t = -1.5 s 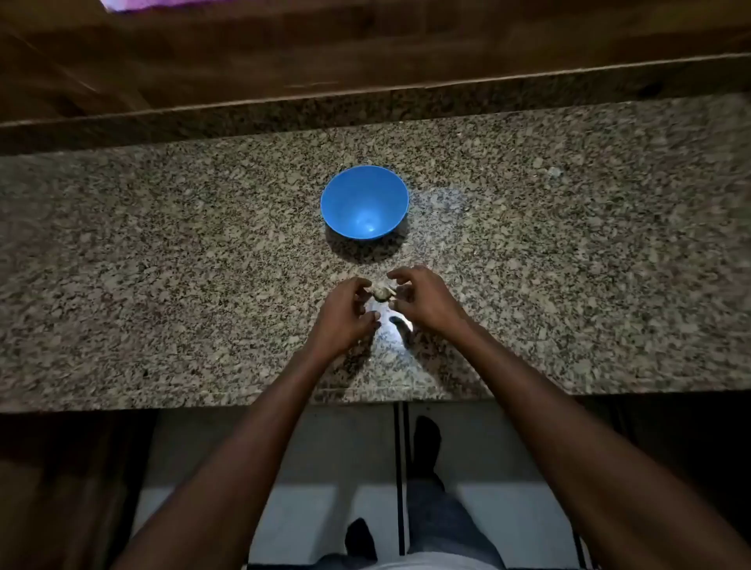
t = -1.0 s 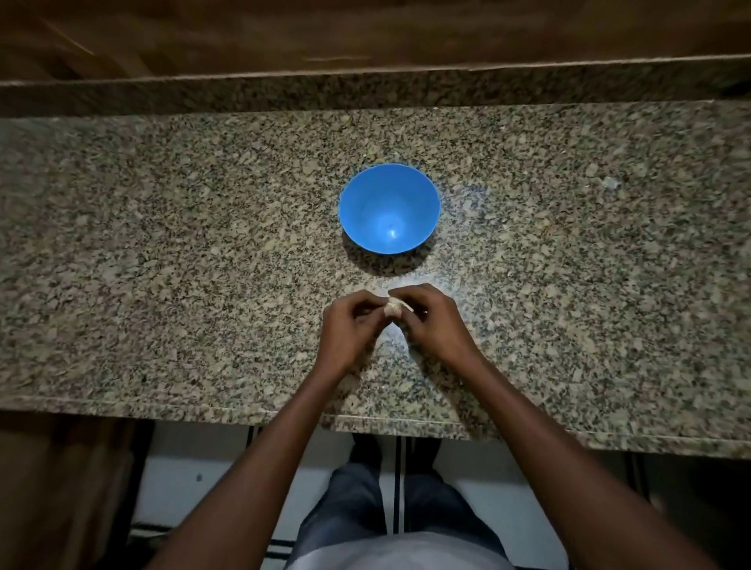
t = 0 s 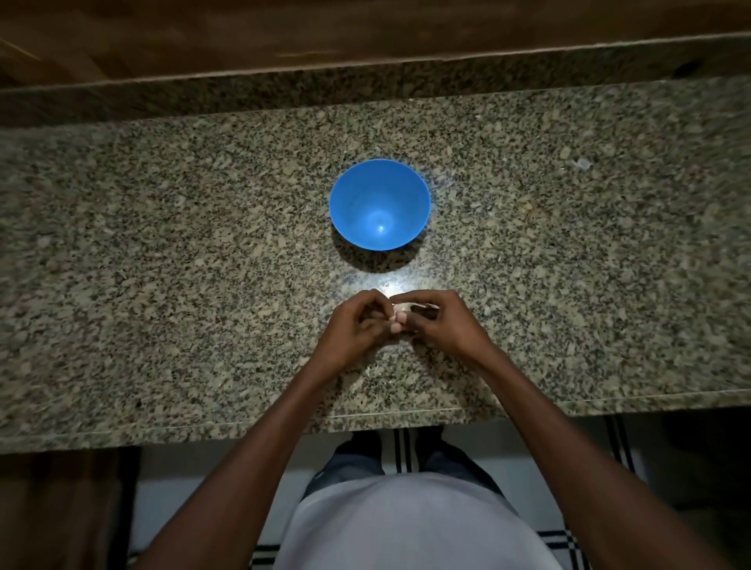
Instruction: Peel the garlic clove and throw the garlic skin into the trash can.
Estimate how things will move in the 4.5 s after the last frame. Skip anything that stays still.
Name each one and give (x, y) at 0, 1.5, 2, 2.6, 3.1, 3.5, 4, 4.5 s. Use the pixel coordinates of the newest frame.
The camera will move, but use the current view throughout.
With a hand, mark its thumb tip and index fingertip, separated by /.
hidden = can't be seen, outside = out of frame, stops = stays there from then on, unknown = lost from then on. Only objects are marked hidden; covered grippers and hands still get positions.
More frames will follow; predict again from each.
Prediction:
garlic bulb: (401, 313) (400, 297) stops
garlic clove: hidden (413, 344) (410, 327) hidden hidden hidden (409, 335) (407, 338)
left hand: (397, 321)/(390, 316) (408, 345)/(388, 323) (375, 335)/(371, 323) (375, 338)/(369, 326) (377, 338)/(370, 322) (377, 338)/(369, 323) (406, 340)/(406, 333) (406, 343)/(406, 343)
right hand: (398, 314)/(393, 300) (420, 344)/(417, 341) (415, 329)/(410, 326) (426, 351)/(419, 345) (411, 336)/(406, 334) (409, 340)/(410, 339) (410, 335)/(410, 332) (423, 340)/(415, 342)

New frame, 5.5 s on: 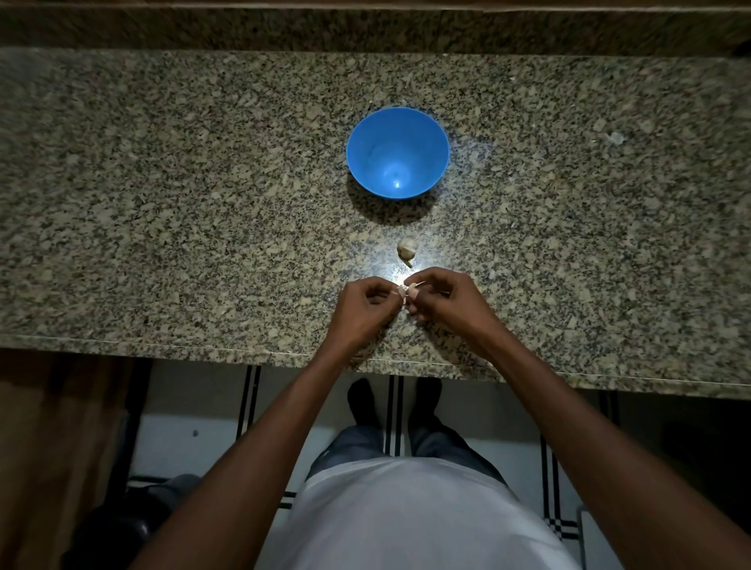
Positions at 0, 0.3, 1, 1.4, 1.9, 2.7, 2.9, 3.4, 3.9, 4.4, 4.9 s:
garlic clove: (410, 290) (415, 288) (406, 290) (403, 289) (405, 294) (408, 294) (407, 293) (406, 287) (406, 288) (412, 292) (434, 277)
right hand: (412, 293)/(409, 286) (416, 291)/(417, 289) (414, 287)/(408, 289) (405, 293)/(405, 285) (406, 296)/(401, 291) (411, 300)/(408, 295) (413, 299)/(408, 298) (409, 284)/(407, 282) (414, 289)/(411, 284) (419, 294)/(419, 289) (435, 276)/(433, 275)

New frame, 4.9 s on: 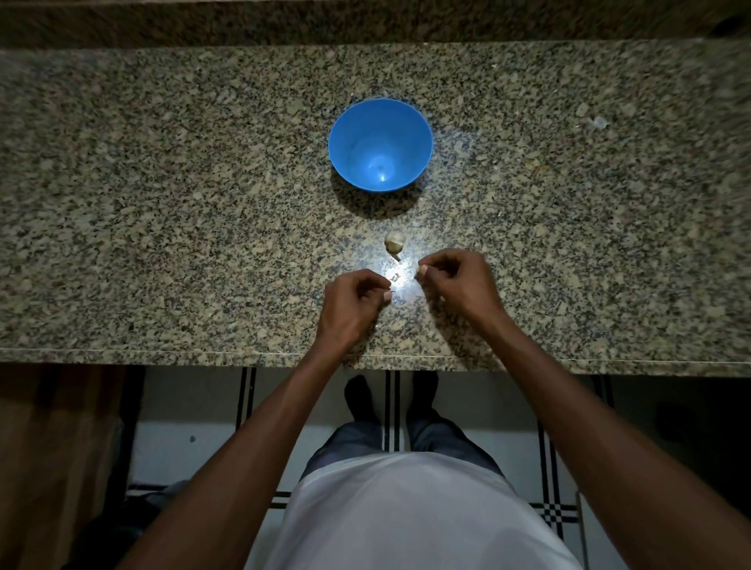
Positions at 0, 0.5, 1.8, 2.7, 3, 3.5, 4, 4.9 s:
garlic clove: (422, 269) (427, 246) stops
small garlic piece: hidden hidden (390, 291) (387, 290) (387, 288) (429, 239) stops
left hand: (388, 295)/(388, 288) (375, 295)/(379, 283) (389, 293)/(370, 281) (383, 291)/(367, 276) (380, 287)/(367, 270) (370, 288)/(375, 284) (351, 279)/(356, 273) (313, 272)/(329, 244)
right hand: (424, 269)/(422, 268) (444, 257)/(440, 252) (392, 292)/(390, 288) (389, 293)/(385, 288) (389, 292)/(386, 287) (436, 239)/(434, 236) (408, 278)/(400, 281) (466, 244)/(454, 233)

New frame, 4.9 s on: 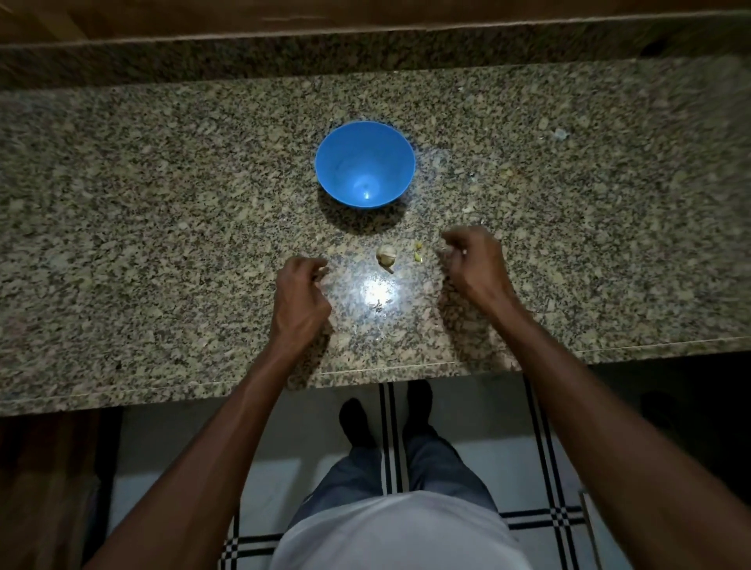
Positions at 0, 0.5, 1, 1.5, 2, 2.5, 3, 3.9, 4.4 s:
garlic skin scraps: (379, 306) (379, 306) (379, 306) (379, 306) (383, 327) (371, 326) (359, 324) outside outside
left hand: (310, 290)/(324, 262) (299, 274)/(310, 234) (320, 312)/(337, 279) (358, 342)/(347, 296) (378, 341)/(369, 306) (369, 333)/(376, 329) (351, 320)/(355, 325) outside outside
right hand: (457, 250)/(444, 241) (440, 300)/(437, 302) (432, 322)/(416, 307) (409, 326)/(406, 313) (397, 334)/(382, 325) (385, 338)/(380, 337) (363, 319)/(361, 325) outside outside

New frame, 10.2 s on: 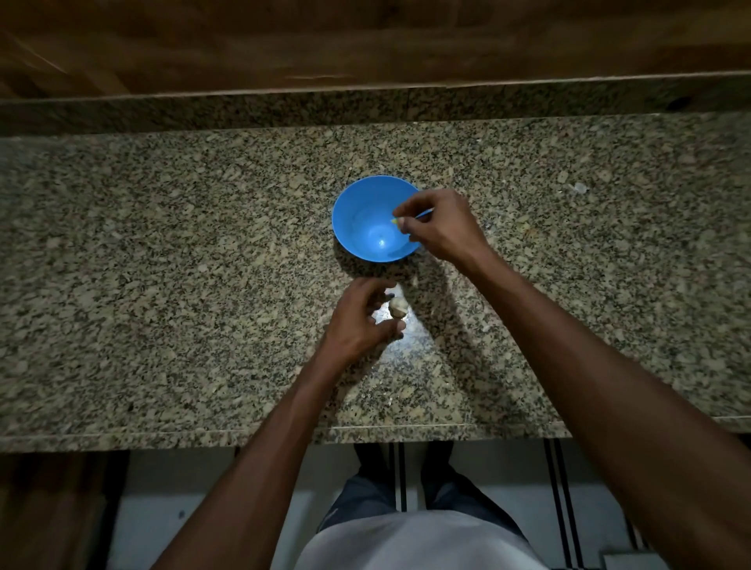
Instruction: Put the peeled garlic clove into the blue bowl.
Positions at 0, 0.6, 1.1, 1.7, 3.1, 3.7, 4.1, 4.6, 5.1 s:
garlic clove: (398, 221) (386, 243) stops
garlic clove: hidden hidden hidden hidden (378, 331) (413, 333) (414, 331) (415, 328) (416, 325)
left hand: (405, 321)/(393, 288) (395, 297)/(388, 297) (384, 302)/(382, 289) (394, 316)/(393, 310) (374, 334)/(370, 331) (383, 341)/(380, 330) (391, 340)/(370, 308) (393, 340)/(370, 308) (385, 337)/(378, 317)
right hand: (405, 220)/(400, 215) (406, 302)/(395, 288) (402, 304)/(394, 296) (402, 313)/(395, 309) (405, 304)/(403, 301) (417, 331)/(412, 330) (416, 330)/(416, 337) (404, 335)/(408, 336) (420, 329)/(415, 323)

